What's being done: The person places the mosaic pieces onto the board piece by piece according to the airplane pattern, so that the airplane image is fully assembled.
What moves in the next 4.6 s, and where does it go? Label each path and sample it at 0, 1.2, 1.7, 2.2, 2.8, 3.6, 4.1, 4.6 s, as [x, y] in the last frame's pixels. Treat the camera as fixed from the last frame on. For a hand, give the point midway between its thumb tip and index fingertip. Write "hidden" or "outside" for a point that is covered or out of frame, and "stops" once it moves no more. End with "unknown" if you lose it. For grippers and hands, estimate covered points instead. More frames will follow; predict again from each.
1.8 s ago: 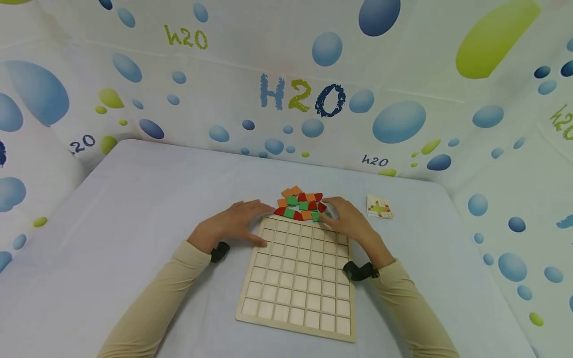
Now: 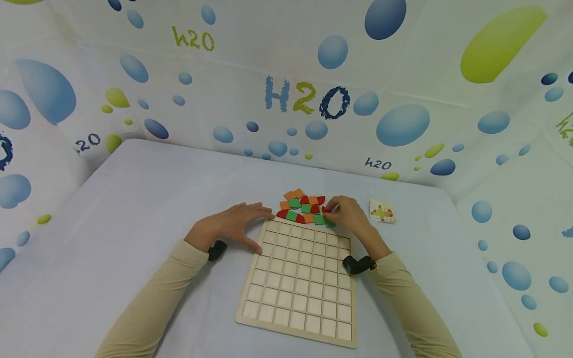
red quarter-circle tile: [326, 210] [334, 215] [339, 220] [342, 228] [344, 237] [347, 248] [346, 255] [348, 258]
right hand: [318, 213] [327, 217] [331, 223] [335, 230] [337, 240] [339, 251] [338, 255] [336, 260]

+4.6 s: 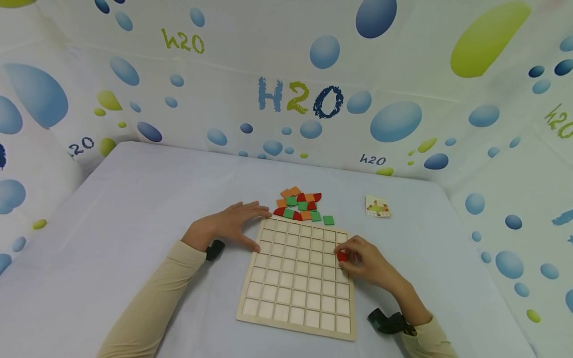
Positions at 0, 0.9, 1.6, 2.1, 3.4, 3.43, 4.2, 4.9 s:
right hand: [330, 258] [342, 259] [338, 267] [334, 263] [324, 247] [323, 246] [315, 235] [307, 224]

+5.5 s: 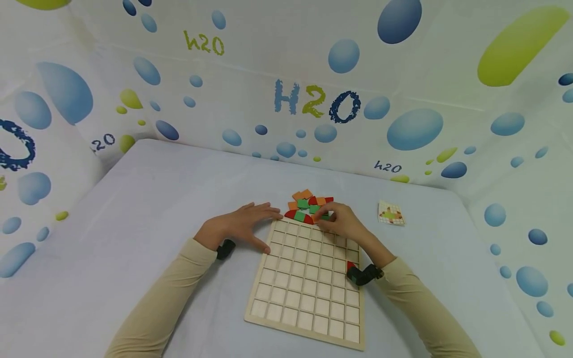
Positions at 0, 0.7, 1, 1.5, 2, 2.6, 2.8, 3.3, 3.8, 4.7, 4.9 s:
orange square tile: [317, 219] [317, 219] [318, 219] [321, 221] [328, 226] [334, 233] [336, 235] [342, 241] [345, 249] [351, 265] [352, 270]
right hand: [309, 221] [310, 222] [311, 222] [315, 223] [322, 226] [329, 234] [330, 237] [336, 242] [340, 250] [346, 266] [346, 270]

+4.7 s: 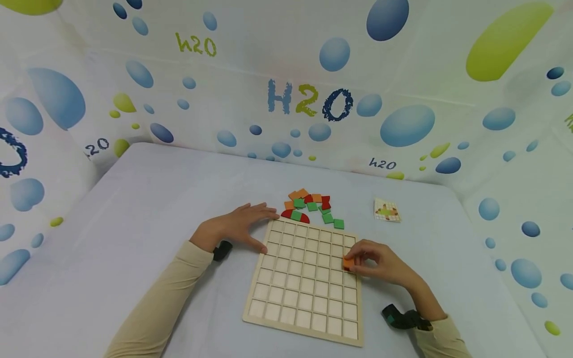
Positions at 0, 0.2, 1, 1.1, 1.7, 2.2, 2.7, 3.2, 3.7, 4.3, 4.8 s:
orange square tile: [347, 263] [348, 267] [349, 277] [350, 278] [351, 281] [349, 281] [350, 276] stops
right hand: [343, 264] [343, 268] [343, 281] [344, 282] [345, 285] [344, 284] [343, 276] [337, 255] [337, 240] [332, 224] [330, 214]

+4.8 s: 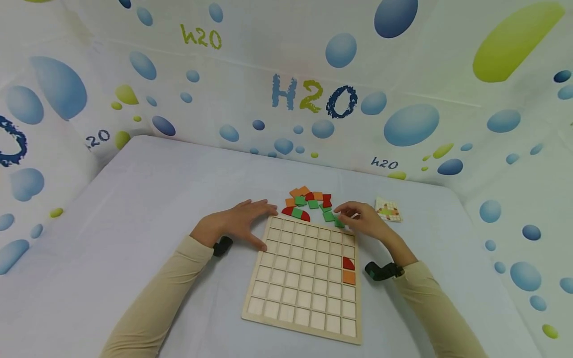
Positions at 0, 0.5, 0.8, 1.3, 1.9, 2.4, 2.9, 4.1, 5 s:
red quarter-circle tile: [327, 204] [327, 204] [328, 205] [329, 208] [333, 211] [340, 213] [349, 216] [361, 232] [364, 248]
right hand: [331, 214] [326, 207] [323, 207] [323, 209] [326, 211] [330, 214] [339, 217] [351, 234] [354, 249]

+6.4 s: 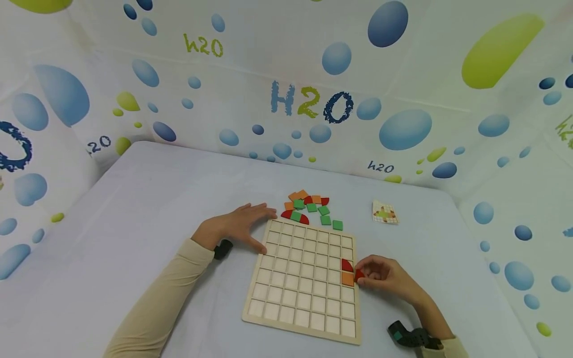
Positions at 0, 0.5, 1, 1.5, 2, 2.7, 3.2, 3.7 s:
red quarter-circle tile: [359, 274] [357, 282] [353, 290] [351, 292] stops
right hand: [352, 274] [351, 279] [351, 285] [348, 289] [347, 287] [345, 289] [346, 290] [347, 282]

